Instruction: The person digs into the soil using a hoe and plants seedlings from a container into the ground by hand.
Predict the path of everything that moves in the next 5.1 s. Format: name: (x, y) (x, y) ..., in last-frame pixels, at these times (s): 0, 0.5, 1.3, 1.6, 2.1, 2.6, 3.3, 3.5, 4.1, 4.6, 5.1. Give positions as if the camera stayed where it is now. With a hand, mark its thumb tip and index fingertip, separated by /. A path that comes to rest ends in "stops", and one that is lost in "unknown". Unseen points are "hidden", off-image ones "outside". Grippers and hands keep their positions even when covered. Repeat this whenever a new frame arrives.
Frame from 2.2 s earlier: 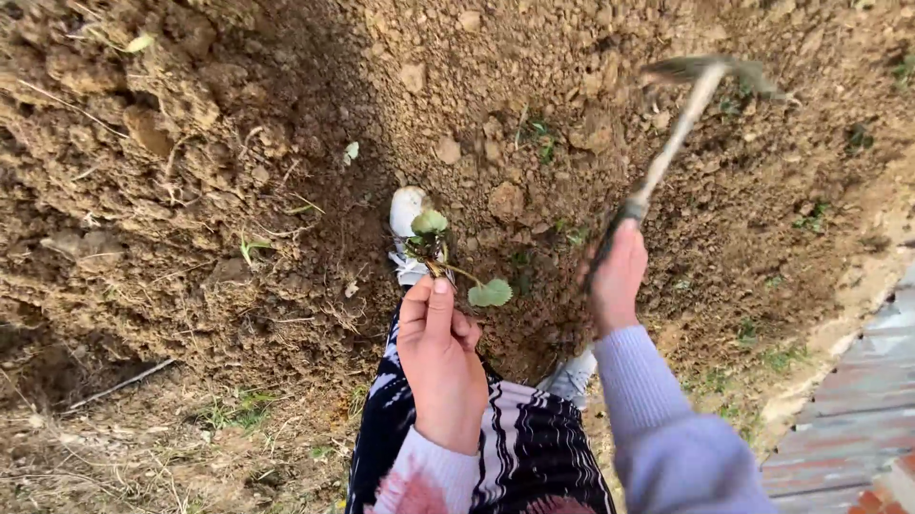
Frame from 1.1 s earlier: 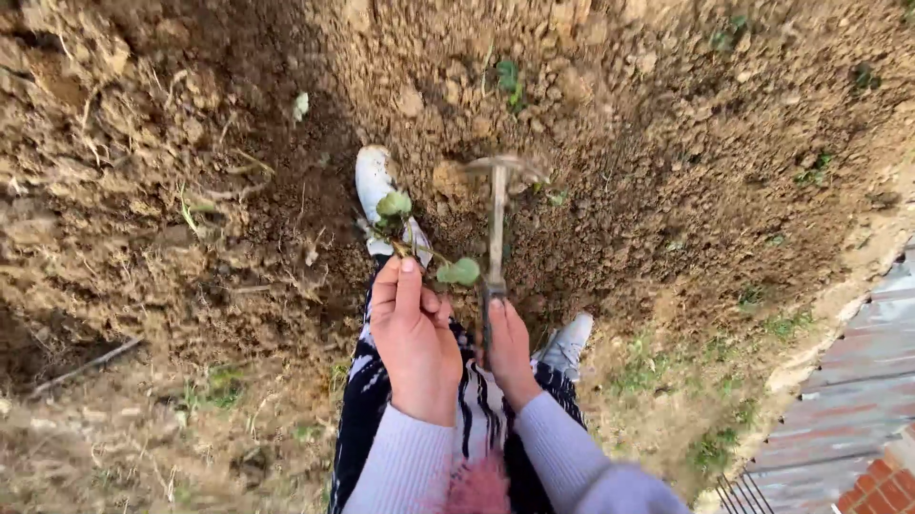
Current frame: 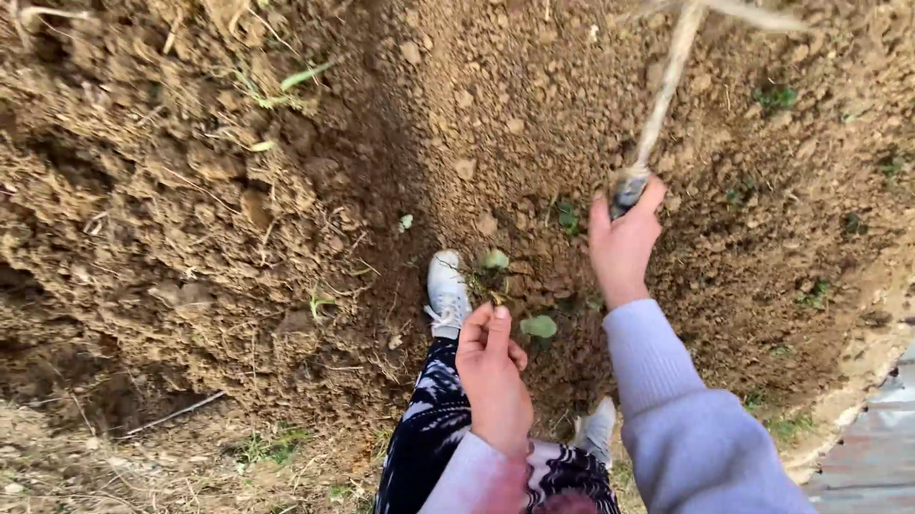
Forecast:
small hand hoe with dark grip: (659, 107) (577, 179) (625, 116) (561, 151) (554, 135) (401, 146) stops
seedling with round pale green leaves: (499, 290) (524, 303) (519, 311) (464, 253) (512, 86) (536, 41) (548, 105) (542, 102) (548, 101) (552, 93) hidden
left hand: (500, 313)/(493, 311) (521, 329)/(516, 330) (518, 334)/(512, 334) (461, 273)/(460, 274) (492, 90)/(492, 96) (517, 30)/(520, 33) (547, 116)/(551, 128) (538, 115)/(534, 120) (544, 116)/(535, 106) (549, 100)/(539, 85) (551, 109)/(543, 117)
right hand: (602, 196)/(640, 177) (569, 255)/(583, 241) (589, 179)/(611, 164) (546, 234)/(570, 214) (538, 218)/(569, 197) (524, 156)/(522, 162) (635, 100)/(624, 82) (607, 97)/(593, 83) (553, 122)/(556, 85) (593, 102)/(578, 76) (603, 117)/(589, 82)

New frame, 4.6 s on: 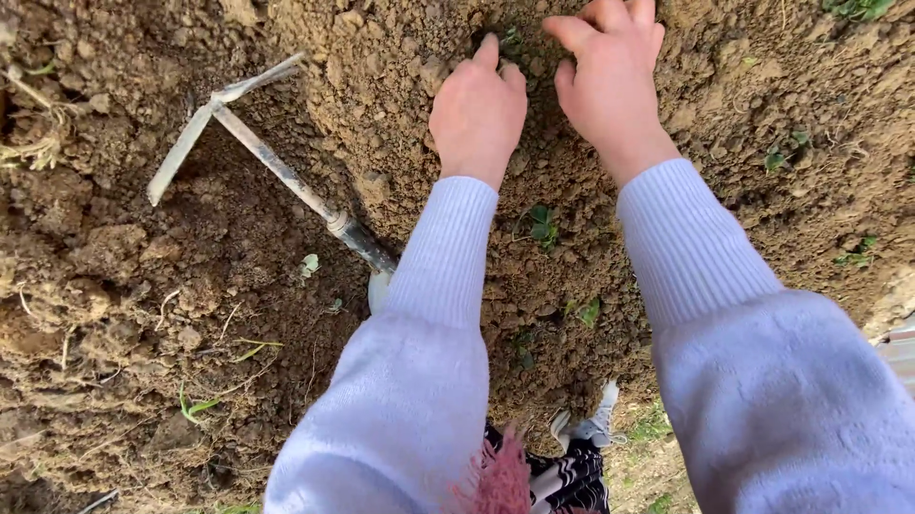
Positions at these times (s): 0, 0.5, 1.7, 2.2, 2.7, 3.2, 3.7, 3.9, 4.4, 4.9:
seedling with round pale green leaves: (510, 50) hidden (500, 79) stops
left hand: (505, 65)/(490, 36) (512, 75)/(503, 84) (401, 50)/(404, 14) (429, 124)/(419, 85) (469, 126)/(466, 113) (499, 99)/(471, 62) (477, 107)/(479, 78) (488, 115)/(479, 103) (457, 103)/(461, 58) (465, 109)/(438, 84)
right hand: (574, 61)/(548, 19) (592, 82)/(568, 25) (493, 160)/(471, 135) outside (575, 20)/outside (513, 114)/(518, 46) (548, 84)/(541, 44) (565, 27)/(571, 17) (583, 76)/(581, 64) (560, 82)/(561, 72)

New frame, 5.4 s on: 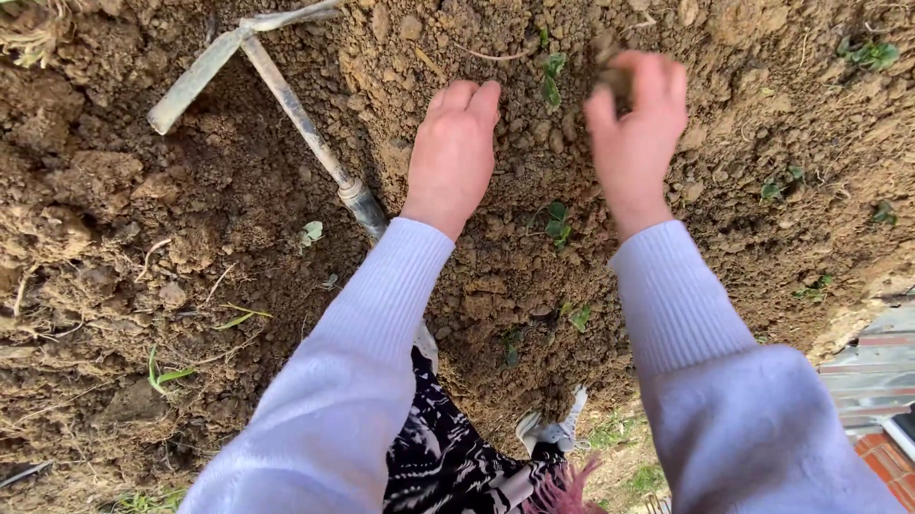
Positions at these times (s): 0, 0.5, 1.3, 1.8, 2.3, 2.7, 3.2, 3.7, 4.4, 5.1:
small hand hoe with dark grip: (305, 126) (305, 126) (305, 126) (305, 126) (305, 126) (305, 126) (305, 126) (305, 126) (411, 194) (338, 215)
left hand: (482, 123)/(491, 84) (459, 101)/(463, 73) (455, 114)/(434, 34) (509, 175)/(485, 110) (537, 131)/(514, 62) (535, 121)/(524, 55) (424, 209)/(402, 168) (350, 488)/(317, 474) outside outside
right hand: (607, 91)/(607, 70) (634, 54)/(621, 63) (586, 33)/(556, 20) (615, 97)/(579, 38) (547, 103)/(581, 16) (554, 99)/(578, 13) (684, 239)/(690, 217) (562, 328)/(570, 311) (419, 173)/(420, 135) (374, 273)/(350, 227)

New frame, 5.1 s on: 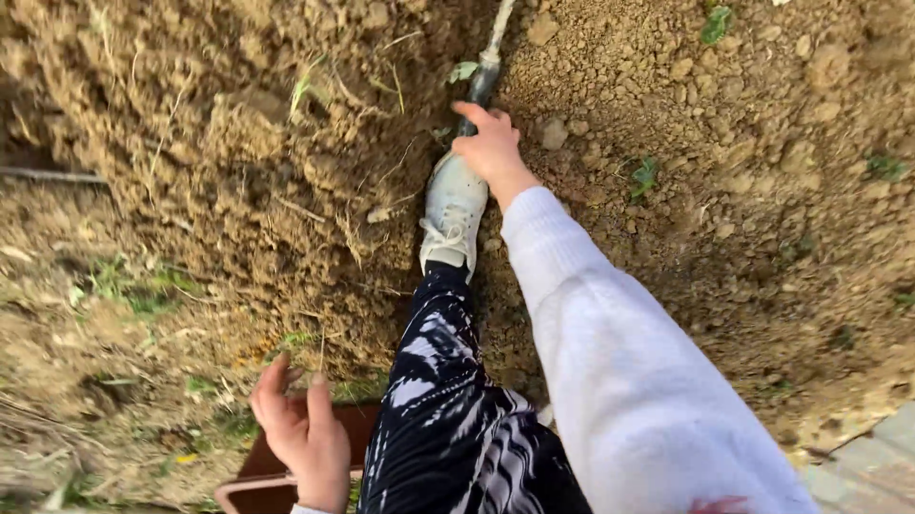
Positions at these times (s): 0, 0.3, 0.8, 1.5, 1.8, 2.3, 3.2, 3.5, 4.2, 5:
small hand hoe with dark grip: (493, 50) (512, 9) (513, 12) outside outside outside outside outside outside outside
left hand: (316, 378)/(285, 357) (319, 302)/(283, 266) (475, 303)/(456, 267) (573, 180)/(550, 140) (627, 176)/(607, 140) (614, 197)/(593, 163) (608, 172)/(591, 136) (616, 182)/(598, 146) (631, 201)/(615, 160) (612, 226)/(599, 183)
right hand: (463, 148)/(458, 104) (466, 111)/(471, 88) (462, 104)/(483, 90) (736, 69)/(764, 56) (777, 41)/(812, 40) outside (750, 53)/(799, 35) (723, 91)/(766, 63) (729, 69)/(777, 55) (677, 73)/(725, 40)

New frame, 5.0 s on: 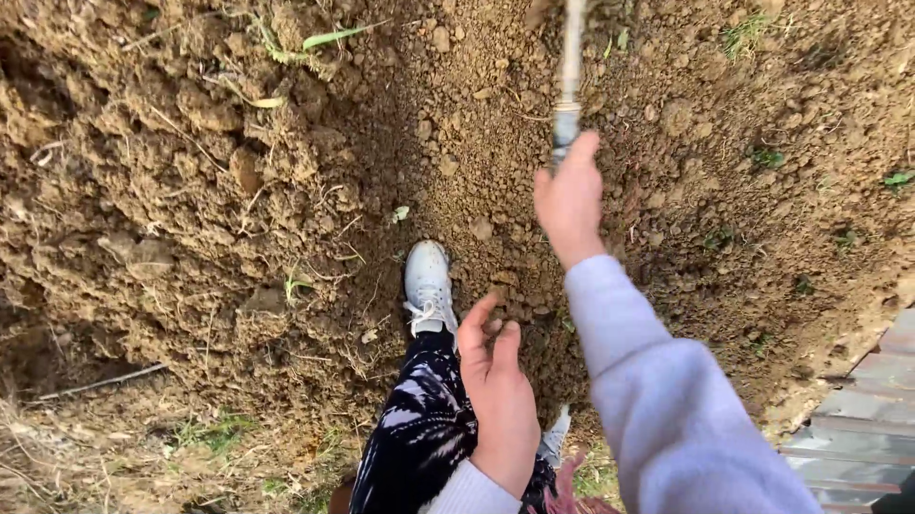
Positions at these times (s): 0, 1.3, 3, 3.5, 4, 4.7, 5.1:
small hand hoe with dark grip: (572, 71) (387, 110) stops
reddish-brown plastic tub of seedlings: hidden outside outside (361, 474) (346, 504) outside outside
left hand: (510, 328)/(495, 298) outside outside unknown
right hand: (543, 176)/(567, 150) outside (481, 499)/(487, 479) (439, 487)/(441, 468) outside/(447, 510) outside outside

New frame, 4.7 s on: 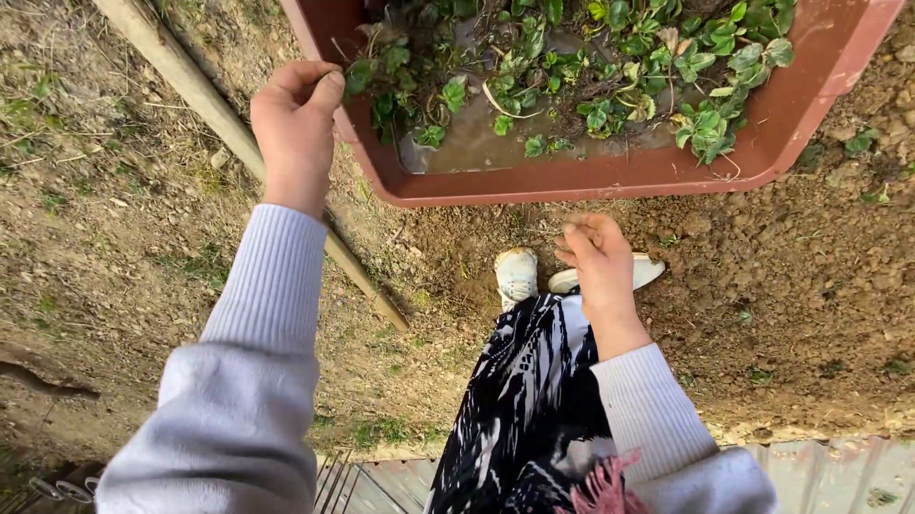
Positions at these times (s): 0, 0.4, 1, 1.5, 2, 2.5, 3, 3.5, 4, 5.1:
small dark leafy seedling: (377, 69) (416, 136) (497, 153) (497, 153) hidden hidden hidden hidden hidden hidden
green seedling with long brown roots: hidden hidden (403, 59) (396, 164) (526, 240) (781, 324) outside outside outside outside
left hand: (342, 81)/(343, 71) (400, 162)/(400, 153) (395, 98)/(399, 96) (372, 170)/(368, 164) (509, 248)/(505, 235) (739, 357)/(749, 332) outside outside outside outside
right hand: (567, 232)/(569, 222) (450, 199)/(465, 145) (597, 174)/(623, 132) (521, 223)/(530, 192) (545, 234)/(546, 207) (772, 346)/(788, 317) outside outside outside outside

